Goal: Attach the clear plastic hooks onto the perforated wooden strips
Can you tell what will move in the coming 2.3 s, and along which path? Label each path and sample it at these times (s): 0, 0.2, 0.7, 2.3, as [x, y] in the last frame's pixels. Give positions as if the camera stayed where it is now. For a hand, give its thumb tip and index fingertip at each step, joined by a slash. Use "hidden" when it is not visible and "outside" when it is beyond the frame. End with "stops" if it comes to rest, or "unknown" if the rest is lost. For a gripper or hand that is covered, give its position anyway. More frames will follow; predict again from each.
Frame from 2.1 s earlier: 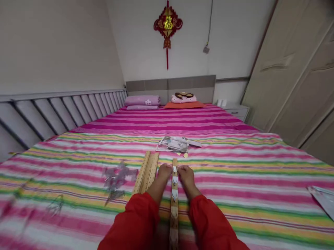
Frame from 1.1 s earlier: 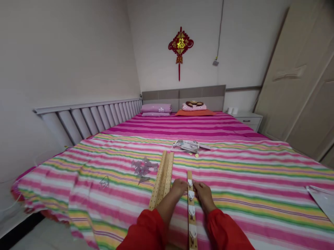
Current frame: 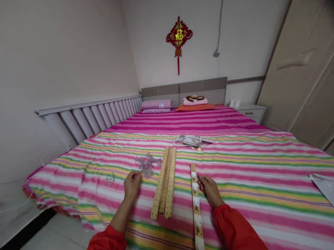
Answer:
clear plastic hook: [140, 174] [143, 174] [158, 165] [194, 166]
left hand: [140, 174]/[140, 175] [141, 171]/[140, 173] [157, 172]/[155, 172] [190, 166]/[188, 167]
right hand: [199, 174]/[199, 180] [199, 174]/[199, 180] [199, 174]/[199, 178] [196, 168]/[198, 169]

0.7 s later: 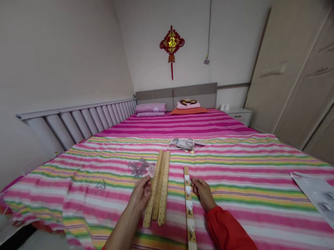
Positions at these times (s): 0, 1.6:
clear plastic hook: [151, 170] [187, 170]
left hand: [150, 178]/[148, 178] [183, 169]/[182, 171]
right hand: [192, 177]/[192, 182] [189, 171]/[191, 173]

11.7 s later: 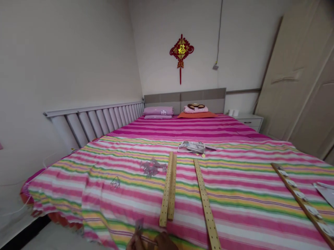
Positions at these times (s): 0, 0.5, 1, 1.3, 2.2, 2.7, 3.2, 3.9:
clear plastic hook: hidden hidden [136, 212] [153, 199] [214, 206] [220, 206] [236, 212] [203, 172]

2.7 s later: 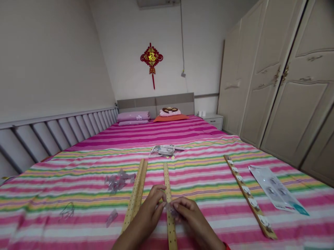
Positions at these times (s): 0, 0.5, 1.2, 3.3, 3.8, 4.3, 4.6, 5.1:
clear plastic hook: [173, 210] [184, 213] [168, 176] [166, 167] stops
left hand: [164, 201]/[166, 204] [173, 209]/[179, 211] [167, 170]/[165, 174] unknown
right hand: [173, 202]/[170, 206] [177, 204]/[178, 211] [169, 172]/[172, 175] [168, 168]/[169, 166] [168, 171]/[169, 167] [167, 168]/[170, 169] [172, 177]/[174, 180] [179, 208]/[180, 209]

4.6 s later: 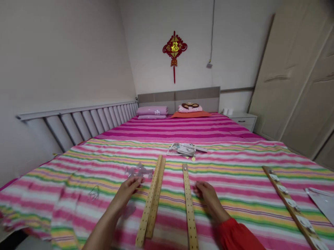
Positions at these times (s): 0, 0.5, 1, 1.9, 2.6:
clear plastic hook: [129, 210] [129, 210] [126, 208] [188, 207] [187, 178]
left hand: [143, 178]/[144, 179] [131, 217]/[128, 205] [133, 209]/[130, 198] [187, 202]/[192, 201] [183, 174]/[181, 172]
right hand: [195, 181]/[197, 185] [207, 223]/[206, 223] [206, 233]/[205, 234] [193, 209]/[192, 219] [190, 179]/[193, 183]

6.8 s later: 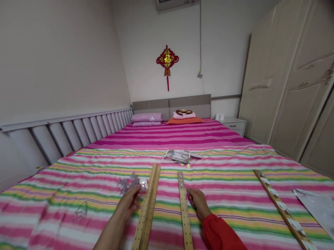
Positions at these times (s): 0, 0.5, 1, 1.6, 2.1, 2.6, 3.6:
clear plastic hook: [143, 185] [167, 209] [181, 235] [186, 238] [188, 234] [186, 209] [183, 197]
left hand: [140, 183]/[137, 188] [166, 207]/[164, 214] [176, 229]/[174, 235] [179, 238]/[178, 240] [181, 216]/[179, 222] [184, 203]/[180, 207] [180, 192]/[178, 194]
right hand: [187, 185]/[192, 196] [179, 220]/[182, 214] [184, 234]/[181, 208] [191, 241]/[179, 223] [192, 228]/[193, 232] [188, 211]/[191, 213] [186, 198]/[190, 200]

